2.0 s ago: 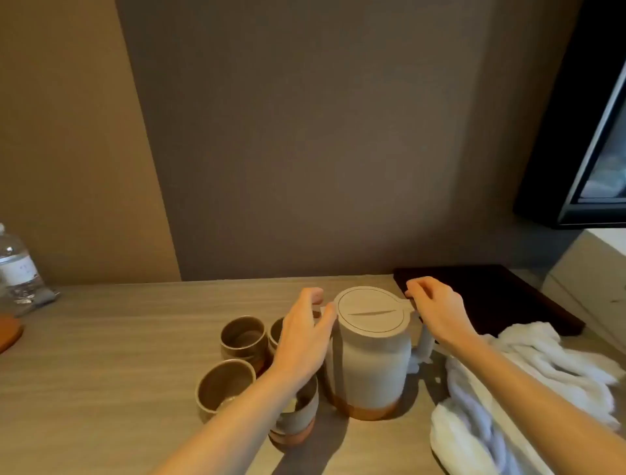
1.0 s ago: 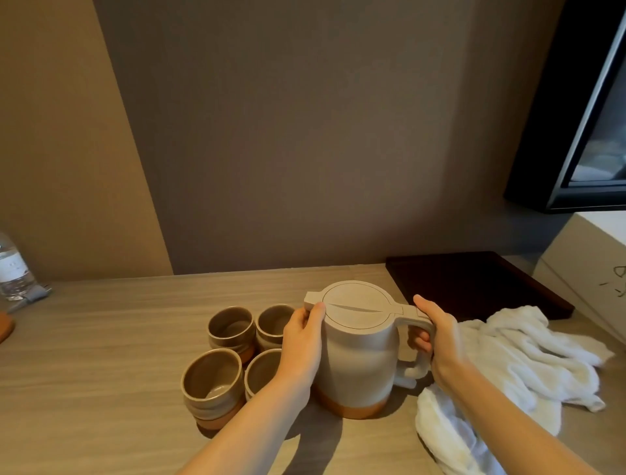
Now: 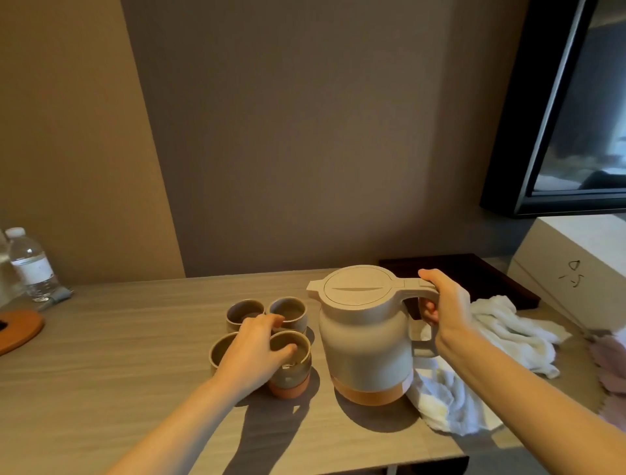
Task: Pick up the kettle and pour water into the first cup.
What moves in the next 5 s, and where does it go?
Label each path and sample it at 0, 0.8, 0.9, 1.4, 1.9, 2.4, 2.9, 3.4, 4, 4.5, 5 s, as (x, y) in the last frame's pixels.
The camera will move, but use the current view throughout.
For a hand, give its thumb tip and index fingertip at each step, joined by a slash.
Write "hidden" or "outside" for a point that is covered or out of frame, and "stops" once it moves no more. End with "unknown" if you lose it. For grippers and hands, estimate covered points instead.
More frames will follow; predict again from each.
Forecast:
beige kettle with orange base: (366, 337) (368, 343) (367, 344) (366, 338) (364, 345) (366, 352) (369, 355) (370, 353) stops
ceramic cup with terracotta base: (291, 365) (294, 363) (293, 361) (277, 332) (275, 323) (280, 322) (281, 325) (281, 324) (279, 327) (278, 330) (280, 333)
left hand: (298, 346)/(289, 323) (312, 375)/(282, 339) (313, 374)/(282, 336) (303, 332)/(267, 300) (301, 344)/(278, 291) (309, 346)/(290, 289) (309, 347)/(289, 290) (309, 348)/(281, 287) (310, 349)/(286, 297) (312, 352)/(284, 302) (314, 350)/(282, 303)
right hand: (420, 269)/(415, 287) (421, 270)/(416, 289) (419, 271)/(414, 289) (418, 260)/(416, 281) (406, 263)/(401, 283) (398, 267)/(396, 287) (400, 269)/(397, 289) (397, 266)/(395, 286) (395, 264)/(394, 283) (391, 264)/(389, 283) (392, 258)/(390, 277)

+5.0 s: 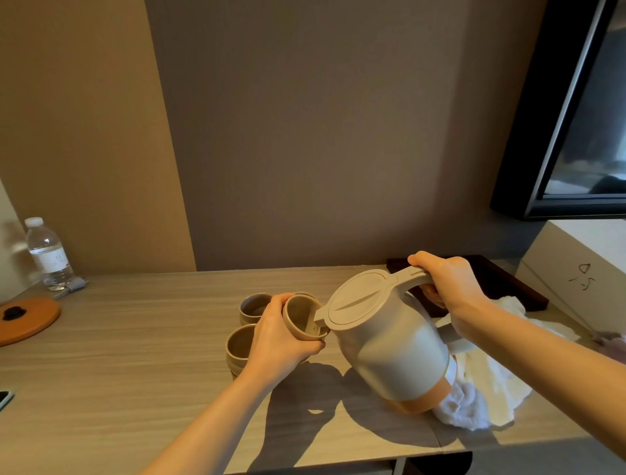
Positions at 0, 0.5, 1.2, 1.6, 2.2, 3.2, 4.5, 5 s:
ceramic cup with terracotta base: (301, 324) (306, 327) (314, 333) (313, 338) (311, 344) (312, 348) (314, 342) (315, 347)
left hand: (329, 343)/(299, 296) (334, 343)/(300, 297) (342, 346)/(302, 302) (341, 349)/(300, 309) (341, 353)/(299, 316) (341, 357)/(299, 321) (339, 342)/(295, 312) (339, 348)/(294, 324)
right hand: (410, 254)/(407, 273) (412, 251)/(411, 270) (413, 253)/(416, 274) (409, 254)/(411, 277) (407, 255)/(407, 277) (405, 258)/(405, 282) (423, 266)/(419, 286) (433, 268)/(431, 287)

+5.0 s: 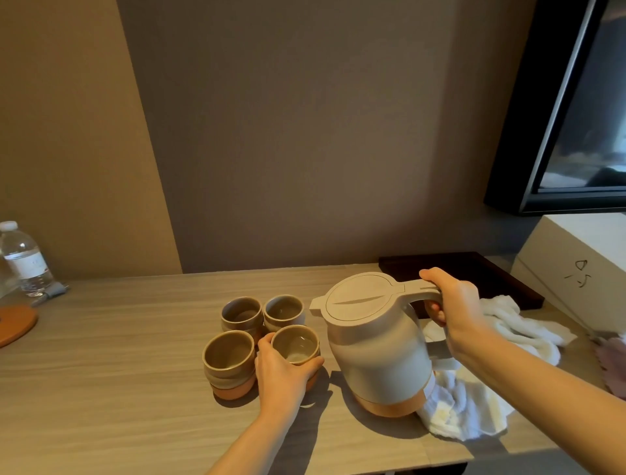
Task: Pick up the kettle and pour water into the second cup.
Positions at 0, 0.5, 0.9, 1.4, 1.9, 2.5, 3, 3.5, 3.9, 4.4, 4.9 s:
beige kettle with orange base: (378, 345) (374, 346) (368, 348) (354, 353) (352, 350) (355, 328) (360, 337) (363, 346) (365, 352) (366, 353) (364, 358)
ceramic cup with terracotta base: (296, 355) (293, 354) (282, 381) stops
ceramic cup with terracotta base: (231, 364) (231, 364) (231, 364) (230, 364) (230, 362) (239, 325) (259, 327) (265, 333) (269, 334) (267, 343) (264, 349)
left hand: (323, 355)/(276, 330) (317, 354)/(266, 329) (295, 333)/(262, 304) (253, 369)/(209, 338) (258, 366)/(219, 342) (270, 331)/(232, 295) (293, 350)/(256, 296) (294, 363)/(267, 304) (296, 365)/(271, 307) (303, 375)/(273, 309) (300, 376)/(267, 315)
right hand: (419, 270)/(417, 291) (417, 274)/(414, 296) (410, 274)/(403, 293) (393, 274)/(388, 295) (392, 272)/(386, 292) (403, 246)/(403, 272) (397, 242)/(394, 267) (388, 249)/(388, 275) (384, 255)/(384, 279) (374, 254)/(376, 282) (369, 260)/(377, 289)

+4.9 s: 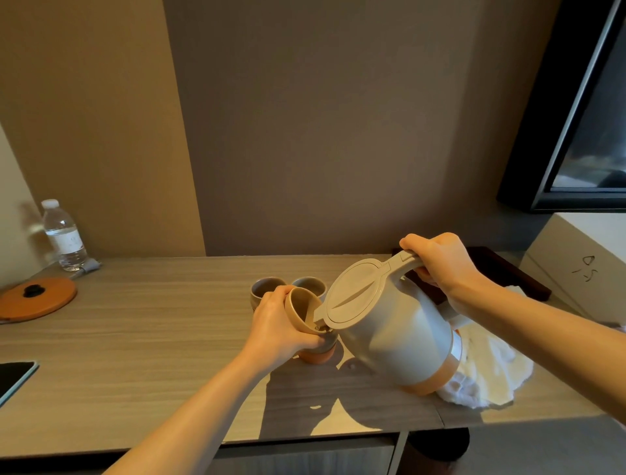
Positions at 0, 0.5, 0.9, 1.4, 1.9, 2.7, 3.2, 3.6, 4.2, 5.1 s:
beige kettle with orange base: (392, 327) (390, 332) (389, 335) (389, 336) (390, 336) (387, 335) (387, 336) (386, 336) (377, 336) (371, 342)
ceramic cup with terracotta base: (302, 316) (297, 324) (297, 328) (298, 330) (299, 333) (296, 335) (297, 338) (295, 344) (289, 347) (287, 352)
left hand: (333, 342)/(302, 289) (329, 349)/(299, 298) (328, 354)/(299, 303) (328, 356)/(301, 305) (334, 360)/(301, 307) (329, 358)/(296, 310) (329, 358)/(294, 312) (328, 361)/(292, 315) (325, 362)/(286, 317) (317, 364)/(281, 326)
right hand: (400, 241)/(405, 268) (393, 246)/(399, 270) (390, 247)/(399, 273) (391, 243)/(394, 271) (390, 244)/(393, 270) (384, 245)/(391, 272) (382, 247)/(392, 274) (379, 247)/(388, 274) (373, 249)/(387, 275) (375, 254)/(386, 279)

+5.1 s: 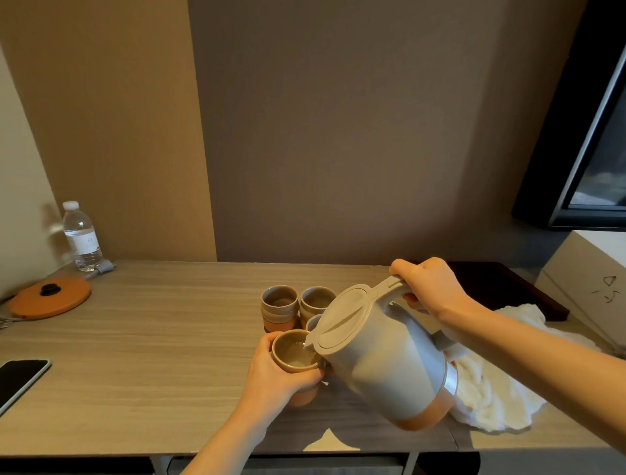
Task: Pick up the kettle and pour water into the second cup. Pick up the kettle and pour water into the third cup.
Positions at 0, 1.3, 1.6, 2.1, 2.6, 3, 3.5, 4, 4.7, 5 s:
beige kettle with orange base: (385, 356) (400, 336) (399, 336) (395, 337) (396, 339) (401, 334) (405, 326) (402, 321) stops
ceramic cup with terracotta base: (297, 363) (275, 333) (268, 337) (273, 342) (275, 342) (272, 347) stops
ceramic cup with terracotta base: (316, 303) (316, 303) (316, 303) (316, 303) (316, 303) (316, 303) (316, 303) (323, 303) (325, 291) (319, 272)
left hand: (328, 377)/(293, 336) (300, 339)/(264, 310) (292, 340)/(256, 315) (297, 347)/(258, 321) (298, 342)/(260, 320) (304, 307)/(279, 287) (314, 319)/(314, 280) (322, 318)/(320, 284) (334, 303)/(320, 275) (332, 274)/(310, 252)
right hand: (391, 267)/(402, 293) (447, 266)/(438, 281) (446, 269)/(436, 284) (440, 275)/(432, 290) (440, 275)/(432, 290) (448, 271)/(439, 284) (448, 267)/(440, 279) (441, 265)/(434, 280) stops

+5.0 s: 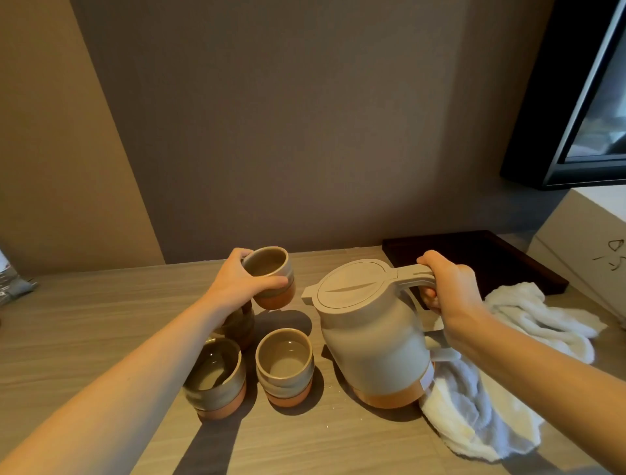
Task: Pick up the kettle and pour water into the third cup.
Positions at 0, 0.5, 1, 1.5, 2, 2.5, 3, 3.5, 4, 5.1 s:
beige kettle with orange base: (373, 334) (371, 332) (371, 341) (375, 367) (382, 380) (385, 380) (389, 383) (386, 387) (382, 388) (388, 394)
ceramic cup with terracotta base: (270, 277) (249, 284) (243, 325) (249, 339) (248, 354) (248, 372) (250, 384) (248, 394) (249, 399) (258, 403)
left hand: (287, 277)/(260, 250) (272, 278)/(238, 249) (272, 326)/(241, 282) (279, 375)/(250, 287) (277, 397)/(261, 310) (289, 421)/(265, 324) (295, 434)/(267, 338) (292, 437)/(263, 344) (295, 435)/(257, 346) (300, 432)/(259, 352)
right hand: (419, 257)/(411, 276) (433, 243)/(422, 264) (440, 228)/(426, 254) (420, 235)/(414, 266) (399, 246)/(404, 280) (382, 243)/(389, 277) (375, 242)/(390, 278) (368, 245)/(389, 286) (359, 248)/(382, 288) (362, 248)/(388, 294)

